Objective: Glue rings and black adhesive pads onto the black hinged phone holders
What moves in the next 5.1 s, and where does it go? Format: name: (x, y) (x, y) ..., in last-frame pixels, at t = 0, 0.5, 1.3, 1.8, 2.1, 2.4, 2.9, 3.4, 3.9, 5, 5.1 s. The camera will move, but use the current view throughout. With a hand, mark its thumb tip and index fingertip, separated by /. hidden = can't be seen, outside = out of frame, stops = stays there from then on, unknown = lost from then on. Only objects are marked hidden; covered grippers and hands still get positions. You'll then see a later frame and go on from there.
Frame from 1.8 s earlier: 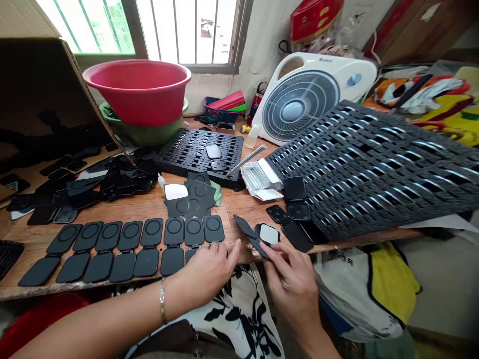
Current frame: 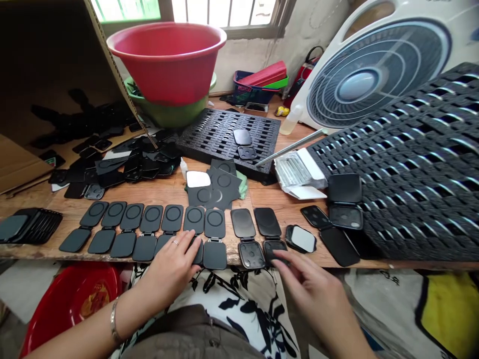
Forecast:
black hinged phone holder: (215, 238) (227, 231) (213, 241) (214, 242) (201, 238) stops
black hinged phone holder: (194, 234) (192, 229) (198, 242) (196, 242) (195, 247) stops
black hinged phone holder: (171, 231) (171, 231) (171, 231) (171, 231) (171, 231) (171, 231) (165, 238) (172, 230) (163, 232) (135, 234) (135, 234)
black hinged phone holder: (148, 233) (148, 233) (148, 233) (148, 233) (148, 233) (148, 233) (150, 230) (153, 201) (148, 223) (153, 243) (153, 243)
black hinged phone holder: (128, 230) (128, 230) (128, 230) (128, 230) (128, 230) (128, 230) (128, 230) (128, 230) (128, 230) (118, 240) (114, 234)
left hand: (194, 261)/(202, 239) (178, 248)/(188, 225) (195, 271)/(195, 252) (194, 266)/(195, 257) (186, 276)/(192, 250) (150, 264)/(153, 232) (150, 256)/(159, 234) (165, 204)/(153, 188) (143, 224)/(149, 203) (111, 233)/(114, 216) (107, 231)/(112, 211)
right hand: (271, 264)/(267, 252) (240, 259)/(233, 231) (210, 262)/(213, 265) (216, 265)/(218, 264) (220, 277)/(221, 282) (171, 267)/(164, 231) (171, 236)/(161, 235) (158, 272)/(165, 272) (183, 228)/(171, 229) (127, 221)/(118, 226) (131, 213)/(127, 220)

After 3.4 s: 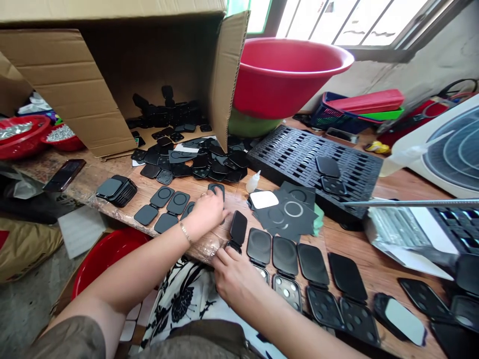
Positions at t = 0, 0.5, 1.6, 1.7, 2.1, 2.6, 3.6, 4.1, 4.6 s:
black hinged phone holder: (236, 239) (238, 242) (222, 236) stops
black hinged phone holder: (215, 201) (209, 222) (212, 244) stops
black hinged phone holder: (187, 212) (187, 212) (179, 228) (180, 221) (191, 230) (195, 225) (185, 230) stops
black hinged phone holder: (172, 212) (172, 212) (172, 212) (172, 212) (181, 211) (178, 204) (173, 219) stops
left hand: (227, 209)/(217, 189) (205, 221)/(212, 203) (172, 218)/(176, 202) (170, 214)/(176, 197) (185, 223)/(184, 206) (179, 214)/(181, 197) (156, 204)/(161, 195) (158, 210)/(166, 201) (168, 234)/(177, 222)
right hand: (211, 276)/(216, 278) (250, 243)/(235, 238) (192, 213)/(182, 214) (196, 207)/(190, 212) (197, 206)/(193, 209) (202, 199)/(196, 200) (203, 204)/(198, 203) (196, 207)/(187, 200) (185, 222)/(172, 213)

